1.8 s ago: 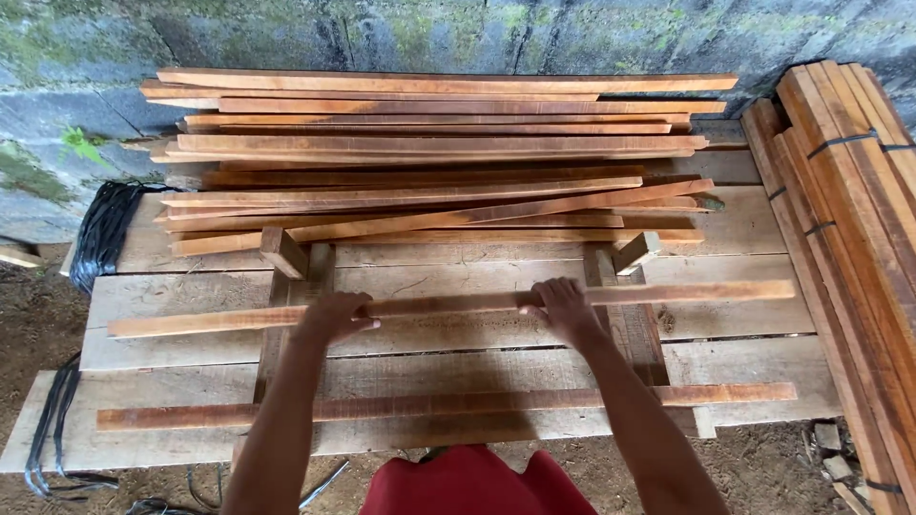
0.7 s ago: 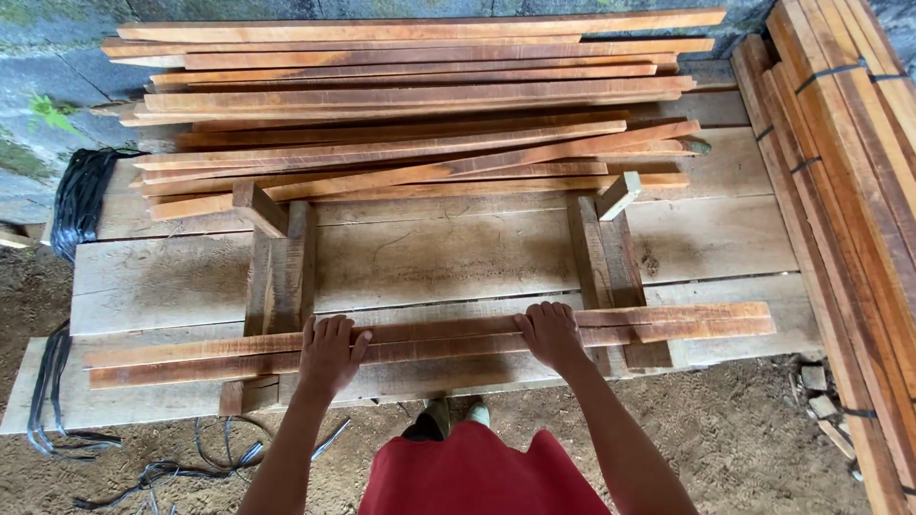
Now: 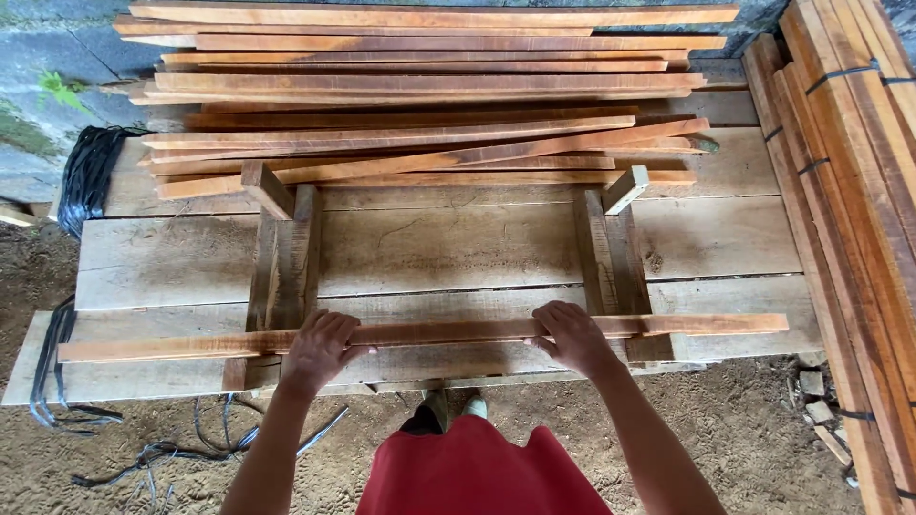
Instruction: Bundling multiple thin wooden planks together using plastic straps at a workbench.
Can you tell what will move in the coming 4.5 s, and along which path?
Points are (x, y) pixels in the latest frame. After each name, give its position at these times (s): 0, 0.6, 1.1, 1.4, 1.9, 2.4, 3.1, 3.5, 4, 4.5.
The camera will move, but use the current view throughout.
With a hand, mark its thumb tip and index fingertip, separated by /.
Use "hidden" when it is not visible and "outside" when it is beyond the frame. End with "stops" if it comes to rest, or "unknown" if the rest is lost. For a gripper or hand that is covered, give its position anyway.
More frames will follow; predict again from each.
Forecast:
left hand: (369, 348)/(355, 327) (405, 348)/(400, 339) (345, 353)/(336, 338) (333, 340)/(329, 321) (334, 354)/(335, 329) (324, 355)/(325, 336) (334, 352)/(327, 325) (325, 352)/(326, 325) (402, 345)/(396, 341) (331, 349)/(331, 333)
right hand: (531, 340)/(535, 317) (497, 343)/(501, 329) (582, 344)/(585, 334) (583, 336)/(589, 313) (579, 337)/(579, 318) (591, 340)/(589, 325) (588, 339)/(592, 307) (596, 338)/(594, 312) (526, 338)/(533, 333) (584, 336)/(580, 317)

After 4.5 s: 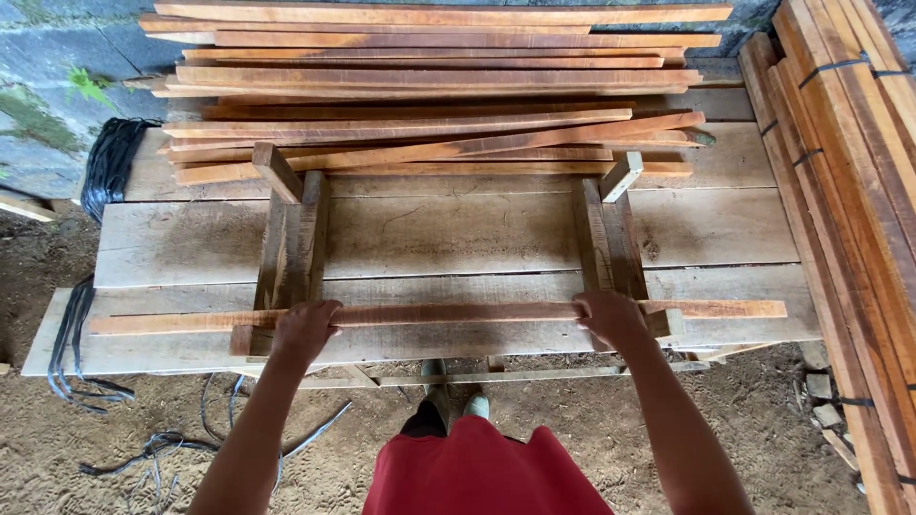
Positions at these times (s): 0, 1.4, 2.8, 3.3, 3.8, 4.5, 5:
thin orange plank with dark patch: (445, 149) (445, 149) (434, 125) (431, 124) (427, 250) (420, 284) (420, 293)
left hand: (333, 329)/(335, 314) (362, 229)/(351, 231) (361, 134)/(365, 115) (360, 144)/(340, 116) (343, 272)/(335, 256) (373, 293)/(355, 304) (409, 307)/(385, 316)
right hand: (581, 322)/(578, 304) (546, 224)/(551, 226) (532, 148)/(535, 125) (548, 148)/(574, 121) (507, 265)/(524, 250) (511, 284)/(532, 296) (488, 299)/(503, 306)

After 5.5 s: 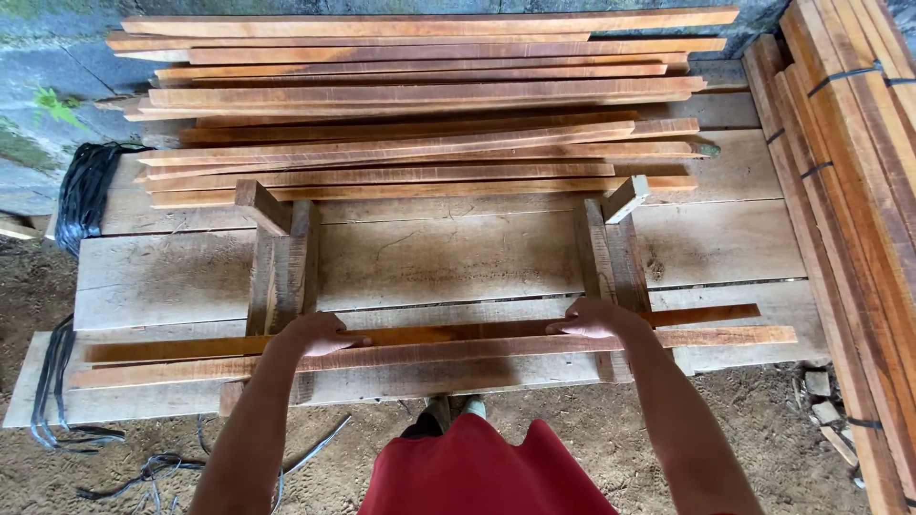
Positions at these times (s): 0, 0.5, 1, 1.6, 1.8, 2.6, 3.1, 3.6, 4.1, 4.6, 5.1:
thin orange plank with dark patch: (425, 335) (417, 327) (418, 332) (413, 335) (417, 337) (416, 333) (419, 331) (429, 314) stops
thin orange-brown wooden plank: (426, 190) (426, 190) (426, 190) (426, 190) (426, 190) (426, 190) (426, 190) (426, 190) (426, 190) (436, 179) (438, 154)
left hand: (357, 344)/(334, 354) (335, 333)/(332, 324) (381, 341)/(359, 344) (379, 345)/(368, 338) (449, 339)/(444, 332) (340, 343)/(340, 332) (368, 330)/(342, 327) (379, 250)/(365, 247) (359, 194)/(356, 178) (373, 198)/(362, 170) (357, 160)/(349, 147)
right hand: (557, 328)/(578, 335) (554, 319)/(555, 308) (531, 331)/(540, 327) (537, 331)/(547, 321) (485, 337)/(496, 327) (566, 329)/(580, 320) (551, 314)/(579, 310) (529, 230)/(540, 216) (519, 170)/(524, 146) (513, 186)/(516, 163) (528, 161)/(538, 141)

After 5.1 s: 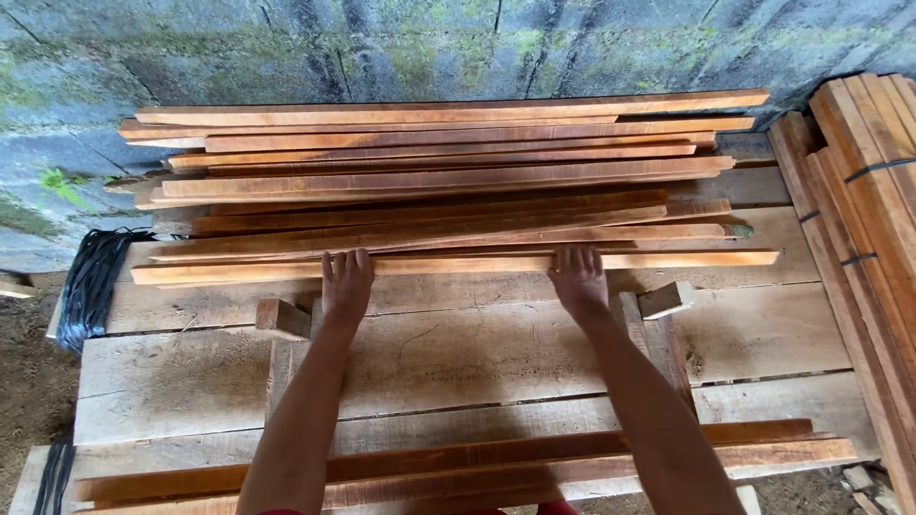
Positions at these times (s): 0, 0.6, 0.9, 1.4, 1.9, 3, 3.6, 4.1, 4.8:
thin orange-brown wooden plank: (455, 265) (451, 322) (445, 388) (452, 406) (452, 428) (461, 446) (467, 449) (456, 447) (451, 438)
left hand: (368, 268)/(359, 257) (366, 334)/(351, 317) (380, 404)/(362, 383) (380, 416)/(364, 404) (377, 433)/(359, 439) (362, 438)/(357, 450) (386, 463)/(376, 456) (435, 493)/(420, 438) (340, 491)/(326, 447)
right hand: (552, 270)/(563, 252) (585, 317)/(587, 307) (549, 399)/(559, 377) (540, 410)/(547, 402) (546, 425)/(554, 423) (562, 426)/(569, 430) (534, 433)/(548, 444) (469, 460)/(473, 438) (603, 478)/(615, 432)

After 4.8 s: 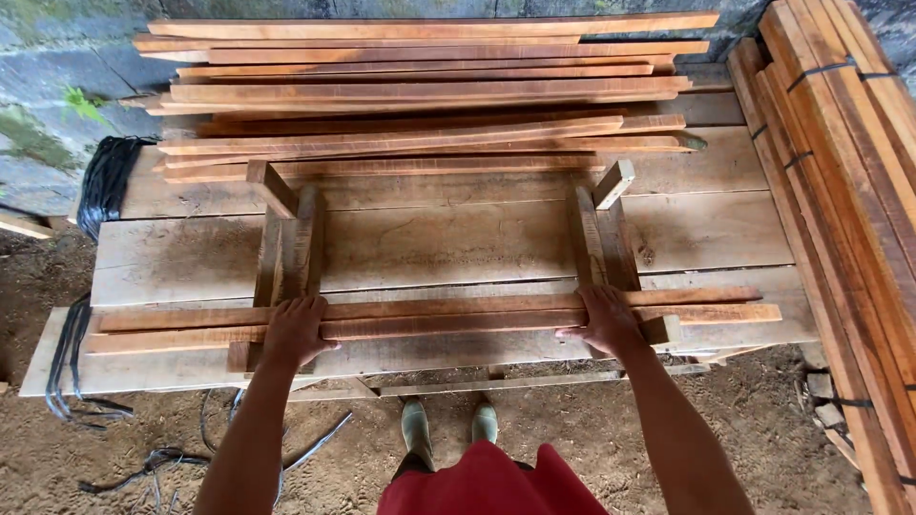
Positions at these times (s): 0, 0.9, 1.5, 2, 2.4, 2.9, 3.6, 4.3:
thin reddish-brown wooden plank: (429, 147) (429, 147) (429, 147) (429, 147) (429, 147) (429, 147) (426, 140) (437, 129)
left hand: (335, 349)/(321, 311) (365, 320)/(351, 308) (357, 270)/(345, 278) (353, 208)/(356, 207) (346, 163)/(340, 130) (354, 151)/(340, 150) (343, 151)/(333, 143) (334, 150)/(328, 126)
right hand: (565, 336)/(577, 296) (535, 295)/(542, 296) (530, 256)/(540, 261) (518, 193)/(520, 187) (506, 151)/(511, 119) (508, 136)/(512, 128) (502, 140)/(506, 128) (525, 131)/(530, 109)

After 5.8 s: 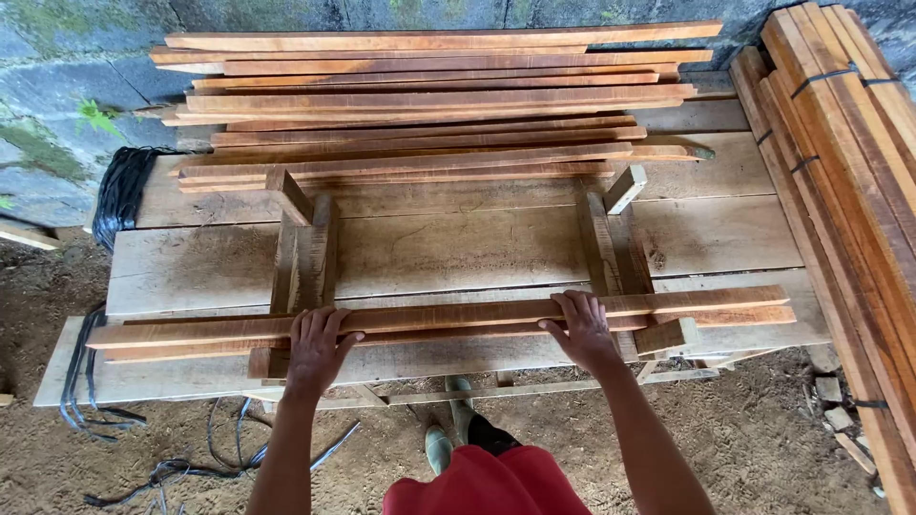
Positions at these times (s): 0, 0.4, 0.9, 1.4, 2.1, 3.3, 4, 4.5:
thin reddish-brown wooden plank: (441, 316) (437, 330) (432, 319) (436, 326) (444, 327) (432, 324) (424, 327) (424, 327)
left hand: (363, 336)/(346, 311) (356, 350)/(343, 322) (341, 334)/(334, 315) (353, 342)/(340, 318) (379, 345)/(372, 323) (353, 300)/(340, 323) (347, 282)/(335, 310) (361, 248)/(354, 253)
right hand: (543, 324)/(553, 295) (546, 336)/(551, 308) (556, 319)/(558, 307) (547, 331)/(548, 306) (550, 338)/(547, 311) (561, 285)/(572, 289) (548, 275)/(571, 293) (528, 215)/(535, 211)

